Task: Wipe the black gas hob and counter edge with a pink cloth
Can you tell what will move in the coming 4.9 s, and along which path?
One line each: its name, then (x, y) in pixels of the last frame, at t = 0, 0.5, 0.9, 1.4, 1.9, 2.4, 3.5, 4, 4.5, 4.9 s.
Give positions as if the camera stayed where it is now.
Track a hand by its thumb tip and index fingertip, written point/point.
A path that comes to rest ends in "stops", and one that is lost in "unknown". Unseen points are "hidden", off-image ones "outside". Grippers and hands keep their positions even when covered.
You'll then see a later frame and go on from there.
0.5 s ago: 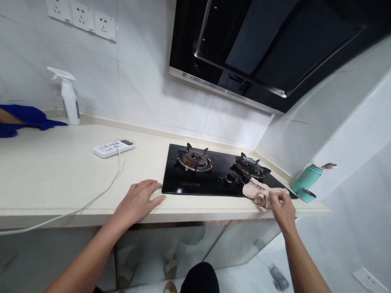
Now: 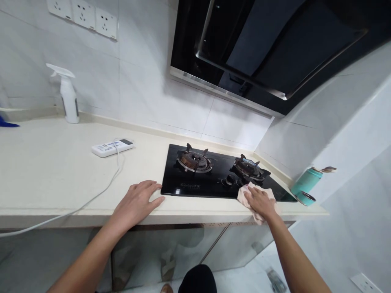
pink cloth with purple lettering: (236, 192) (208, 190) (210, 190) (151, 197) (217, 191) (156, 206) (151, 172) (131, 207) (67, 209) (141, 185)
left hand: (162, 196)/(162, 187) (163, 197)/(162, 188) (163, 195)/(163, 187) (146, 179)/(148, 175) (157, 187)/(157, 184) (151, 184)/(151, 177) (168, 173)/(163, 163) (140, 214)/(146, 194) (90, 219)/(96, 194) (152, 183)/(155, 174)

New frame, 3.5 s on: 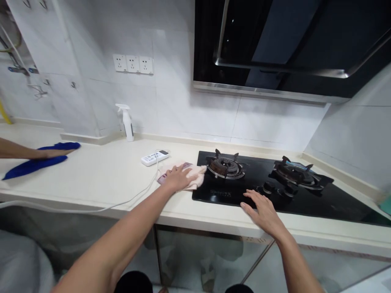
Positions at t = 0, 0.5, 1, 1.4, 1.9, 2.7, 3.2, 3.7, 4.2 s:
pink cloth with purple lettering: (183, 177) (168, 207) (127, 204) (176, 188) (188, 162) (188, 173) (197, 175) (234, 200) (236, 196)
left hand: (198, 177)/(193, 168) (175, 214)/(180, 197) (141, 213)/(144, 194) (184, 186)/(187, 179) (198, 161)/(195, 158) (190, 166)/(190, 169) (212, 176)/(209, 168) (258, 213)/(257, 197) (215, 179)/(221, 176)
right hand: (243, 203)/(242, 196) (243, 203)/(242, 196) (241, 207)/(241, 196) (240, 208)/(242, 197) (245, 203)/(245, 201) (246, 203)/(244, 201) (246, 202)/(244, 200) (255, 195)/(251, 195) (227, 205)/(228, 188)

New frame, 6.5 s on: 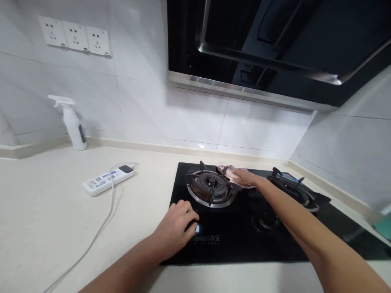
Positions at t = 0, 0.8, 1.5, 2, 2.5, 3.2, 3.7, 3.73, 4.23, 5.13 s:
pink cloth with purple lettering: hidden (238, 215) (244, 201) hidden hidden (281, 195) (272, 208) (273, 209) (287, 235) (220, 240)

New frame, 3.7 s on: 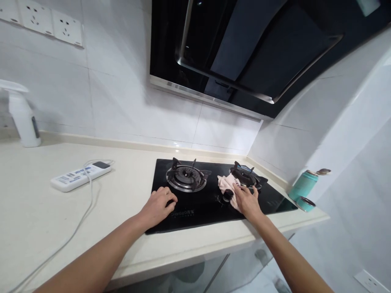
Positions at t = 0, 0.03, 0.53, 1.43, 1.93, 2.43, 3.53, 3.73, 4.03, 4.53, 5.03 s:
pink cloth with purple lettering: (232, 189) (232, 190) (240, 204) (194, 213) (226, 165) (215, 174) (190, 208) (187, 205) (158, 225) (269, 216) (275, 210)
left hand: (174, 203)/(176, 204) (174, 203)/(176, 204) (173, 203)/(176, 204) (172, 203)/(175, 204) (173, 204)/(176, 206) (172, 205)/(177, 205) (162, 183)/(166, 181) (160, 178)/(163, 179) (155, 181)/(156, 184) (157, 187)/(157, 189) (159, 188)/(160, 190)
right hand: (237, 193)/(232, 186) (238, 194)/(232, 186) (248, 217)/(241, 209) (198, 214)/(196, 204) (226, 163)/(228, 157) (210, 176)/(211, 175) (176, 213)/(180, 198) (170, 212)/(174, 206) (143, 248)/(145, 235) (259, 214)/(259, 212) (268, 201)/(268, 200)

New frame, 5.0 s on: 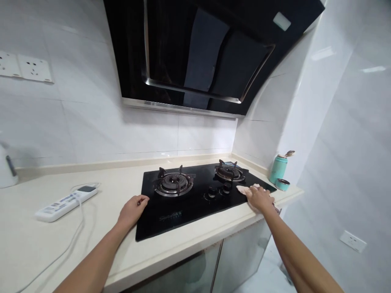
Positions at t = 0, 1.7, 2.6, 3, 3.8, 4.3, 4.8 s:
pink cloth with purple lettering: (257, 196) (245, 193) (165, 245) (195, 206) (166, 215) (181, 238) (197, 231)
left hand: (147, 199)/(149, 201) (149, 202)/(151, 202) (144, 201)/(148, 200) (144, 202)/(147, 200) (145, 200)/(148, 199) (187, 244)/(184, 217) (225, 245)/(218, 222)
right hand: (249, 190)/(250, 189) (239, 193)/(241, 192) (166, 258)/(165, 253) (194, 213)/(192, 205) (153, 237)/(154, 229) (191, 241)/(186, 223) (220, 203)/(222, 210)

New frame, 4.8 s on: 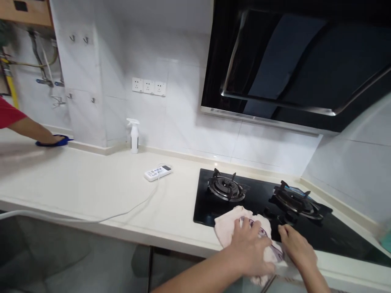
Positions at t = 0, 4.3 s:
right hand: (277, 227)/(277, 237) (273, 238)/(274, 241)

